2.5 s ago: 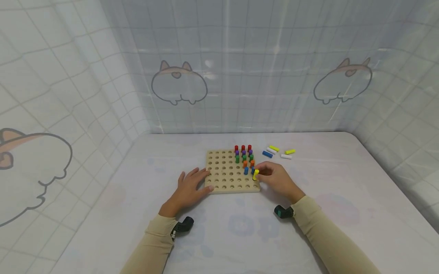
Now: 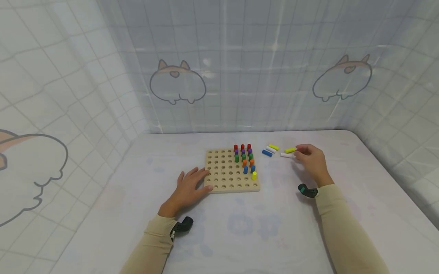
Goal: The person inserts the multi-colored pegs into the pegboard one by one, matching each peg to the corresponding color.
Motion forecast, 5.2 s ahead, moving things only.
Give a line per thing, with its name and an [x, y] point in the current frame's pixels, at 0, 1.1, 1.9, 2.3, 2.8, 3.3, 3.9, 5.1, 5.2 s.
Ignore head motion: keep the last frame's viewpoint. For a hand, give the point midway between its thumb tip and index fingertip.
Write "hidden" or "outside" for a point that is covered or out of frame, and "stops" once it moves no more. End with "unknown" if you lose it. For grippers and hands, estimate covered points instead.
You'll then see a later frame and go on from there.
white peg: [285, 155] [286, 155] [284, 155] [284, 155] [283, 155] [281, 155] [276, 162] [260, 178] [260, 178]
right hand: [291, 150] [284, 156] [280, 157] [281, 156] [281, 155] [277, 157] [271, 162] [254, 180] [254, 180]

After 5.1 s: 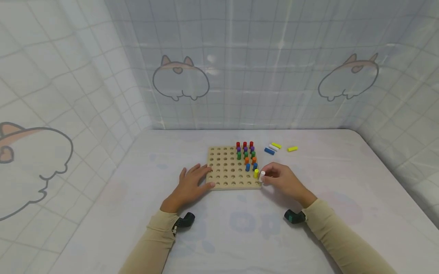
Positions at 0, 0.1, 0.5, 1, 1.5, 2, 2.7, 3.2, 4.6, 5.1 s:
right hand: [256, 177] [256, 177] [255, 177] [252, 182] [251, 182] [252, 182] [251, 183] [251, 182] [254, 181] [269, 162]

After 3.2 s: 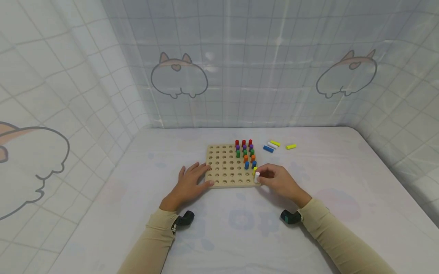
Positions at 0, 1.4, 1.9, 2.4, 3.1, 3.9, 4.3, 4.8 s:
right hand: [250, 177] [254, 175] [268, 157] [270, 147] [271, 145] [262, 150] stops

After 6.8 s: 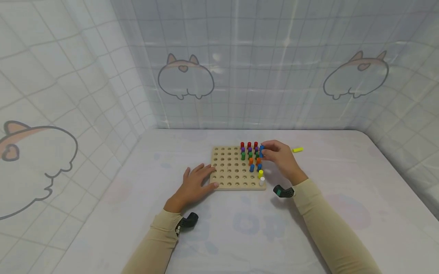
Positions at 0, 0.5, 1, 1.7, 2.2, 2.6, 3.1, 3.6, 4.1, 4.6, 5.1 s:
blue peg: [261, 151] [255, 155] [251, 157] [245, 162] [244, 164] stops
right hand: [257, 149] [249, 152] [244, 155] [238, 162] [237, 164] [236, 166] [236, 167] [236, 166] [237, 165] [248, 154] [272, 148]

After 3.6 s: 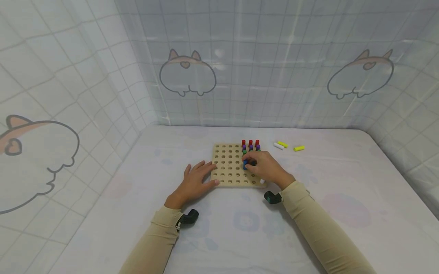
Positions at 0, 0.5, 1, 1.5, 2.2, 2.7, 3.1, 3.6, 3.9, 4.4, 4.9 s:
right hand: [237, 165] [239, 163] [249, 152] [274, 146] [298, 144] [297, 146] [292, 147] [295, 149] [294, 151] [292, 152] [287, 153]

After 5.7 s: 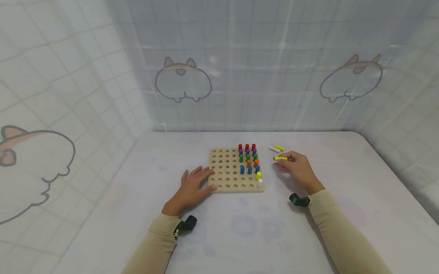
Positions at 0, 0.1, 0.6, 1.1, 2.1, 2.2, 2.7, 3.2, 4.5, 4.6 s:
yellow peg: [281, 158] [280, 159] [280, 158] [277, 160] [266, 163] [266, 163] [262, 165] [259, 167] [253, 173] [252, 174]
right hand: [273, 160] [273, 160] [272, 159] [266, 160] [255, 163] [255, 163] [252, 163] [250, 167] [245, 174] [245, 174]

